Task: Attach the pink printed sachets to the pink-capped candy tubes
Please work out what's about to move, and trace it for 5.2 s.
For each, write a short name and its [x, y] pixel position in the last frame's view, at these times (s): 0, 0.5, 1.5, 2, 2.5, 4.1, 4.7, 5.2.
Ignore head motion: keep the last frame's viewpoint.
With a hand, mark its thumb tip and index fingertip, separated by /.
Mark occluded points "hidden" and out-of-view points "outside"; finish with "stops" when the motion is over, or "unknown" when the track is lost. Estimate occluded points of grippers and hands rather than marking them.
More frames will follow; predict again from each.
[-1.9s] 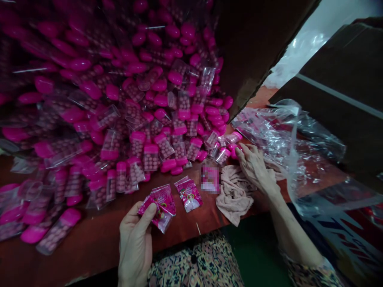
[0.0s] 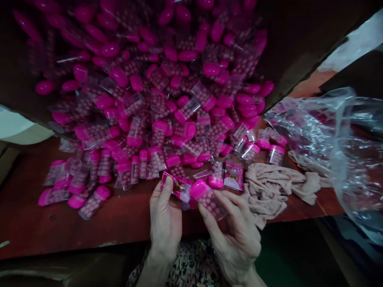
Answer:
pink printed sachet: [178, 187] [179, 189] [181, 185] [184, 182] [184, 187] [198, 201] hidden hidden
pink-capped candy tube: [208, 199] [208, 205] [208, 205] [208, 203] [205, 203] [204, 210] hidden hidden
left hand: [171, 176]/[172, 177] [175, 178]/[176, 179] [181, 178]/[178, 174] [195, 188]/[185, 173] [201, 193]/[195, 187] [211, 215]/[203, 214] unknown
right hand: [208, 206]/[213, 191] [208, 211]/[213, 196] [207, 212]/[211, 199] [206, 209]/[210, 196] [203, 209]/[208, 197] [203, 222]/[210, 201] [254, 204]/[270, 186] [262, 196]/[261, 185]

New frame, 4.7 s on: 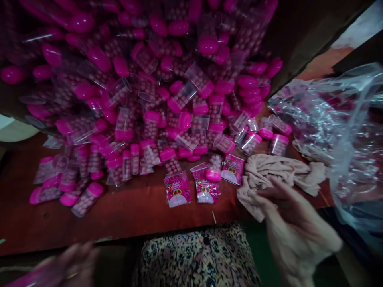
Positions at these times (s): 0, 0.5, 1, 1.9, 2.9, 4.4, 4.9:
pink printed sachet: [177, 190] [177, 190] [179, 188] [168, 195] [168, 186] [164, 178] [161, 178]
pink-capped candy tube: [214, 168] [214, 168] [214, 168] [214, 168] [214, 168] [201, 192] [184, 201]
right hand: [253, 199]/[272, 180] [262, 189]/[261, 178] [205, 195]/[204, 188] [185, 202]/[174, 202] [180, 191]/[178, 186] [209, 195]/[199, 190] [193, 204]/[184, 198]

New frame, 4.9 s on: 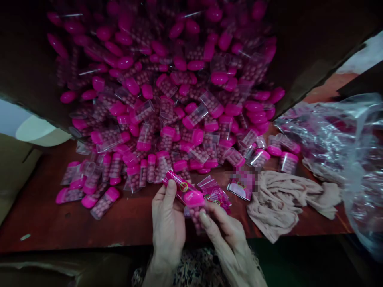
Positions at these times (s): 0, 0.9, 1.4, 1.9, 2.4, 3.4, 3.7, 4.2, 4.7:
pink printed sachet: [178, 186] [192, 185] [191, 188] [190, 186] [189, 191] [192, 187] [189, 187] [197, 200] [89, 227]
pink-capped candy tube: [197, 210] [204, 212] [205, 214] [202, 214] [201, 217] [203, 210] [196, 210] [200, 208] [99, 236]
left hand: [173, 179]/[177, 182] [208, 199]/[209, 189] [201, 199]/[211, 191] [193, 198]/[203, 187] [192, 200]/[204, 196] [193, 197]/[200, 202] [190, 197]/[194, 202] [199, 210]/[203, 212] [105, 239]/[120, 236]
right hand: [206, 213]/[197, 207] [212, 213]/[201, 206] [213, 219]/[205, 204] [210, 217]/[202, 204] [207, 226]/[203, 203] [204, 217]/[202, 198] [200, 224]/[207, 193] [200, 220]/[205, 200] [214, 221]/[220, 201]

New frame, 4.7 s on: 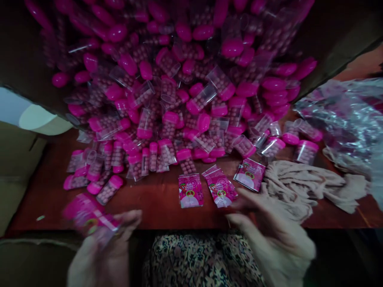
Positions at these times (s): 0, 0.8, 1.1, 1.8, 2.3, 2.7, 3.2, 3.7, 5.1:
pink printed sachet: [89, 215] [175, 197] [175, 197] hidden hidden hidden hidden hidden hidden
pink-capped candy tube: [99, 224] [179, 207] [179, 207] hidden hidden hidden hidden hidden hidden
pink printed sachet: [190, 191] [190, 191] [190, 191] [190, 191] [190, 191] [190, 191] [187, 191] [181, 200] [162, 192]
beige cloth rag: [305, 187] [305, 187] [305, 187] [299, 187] [303, 183] [298, 193] stops
left hand: [105, 227]/[121, 224] [177, 209]/[175, 207] [177, 207]/[177, 206] unknown
right hand: [219, 213]/[226, 192] [192, 219]/[186, 205] [188, 219]/[184, 205] [292, 192]/[296, 192] [299, 191]/[297, 195] [207, 197]/[206, 192] [189, 192]/[188, 200] [190, 209]/[187, 199] [186, 169]/[192, 163]

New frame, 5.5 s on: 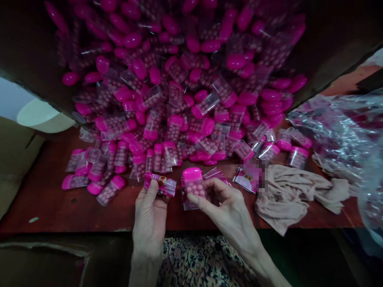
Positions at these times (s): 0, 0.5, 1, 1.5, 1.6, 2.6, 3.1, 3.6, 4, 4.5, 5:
pink printed sachet: [160, 185] [167, 183] [171, 185] [173, 180] [173, 180] [178, 180] stops
pink-capped candy tube: [194, 185] [188, 201] [190, 200] [191, 201] [191, 202] [191, 200] [191, 199] [192, 199] [196, 197] [198, 198] [191, 201]
left hand: [156, 178]/[155, 179] [161, 177]/[164, 178] [166, 177]/[168, 179] [180, 182]/[180, 172] [179, 183]/[178, 171] [186, 187]/[190, 184] [184, 190]/[194, 185] [184, 191]/[193, 188] [192, 192]/[197, 186] [192, 198]/[199, 191] [190, 194]/[195, 190]
right hand: [191, 192]/[194, 190] [185, 212]/[189, 210] [189, 208]/[191, 212] [191, 208]/[189, 212] [190, 208]/[189, 211] [189, 208]/[187, 207] [191, 207]/[186, 204] [190, 207]/[188, 204] [197, 205]/[194, 206] [196, 203]/[195, 212] [194, 199]/[189, 211]

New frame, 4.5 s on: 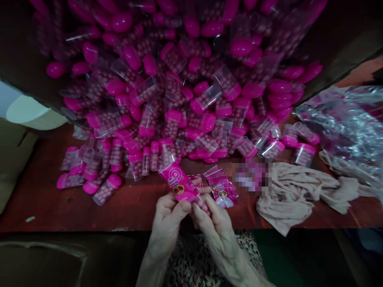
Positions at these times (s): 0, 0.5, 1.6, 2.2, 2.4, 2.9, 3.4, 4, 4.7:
pink printed sachet: [178, 183] [176, 181] [187, 193] [125, 210] hidden hidden hidden hidden hidden
pink-capped candy tube: [196, 200] [189, 203] [199, 206] [145, 223] hidden hidden hidden hidden hidden
pink printed sachet: [195, 182] [195, 182] [195, 182] [195, 182] [195, 182] [195, 182] [195, 182] [189, 192] [189, 205]
beige cloth rag: [297, 194] [297, 194] [297, 194] [297, 194] [297, 194] [308, 188] [311, 190] [303, 193] [303, 193]
left hand: [190, 200]/[198, 193] [188, 196]/[193, 191] [197, 210]/[205, 223] [166, 230]/[176, 226] unknown
right hand: [194, 205]/[193, 214] [192, 200]/[187, 213] [189, 217]/[200, 238] [206, 221]/[208, 228] [284, 200]/[289, 189] [298, 198]/[293, 201] [262, 198]/[266, 188] [194, 193]/[189, 201] [188, 208]/[191, 197]

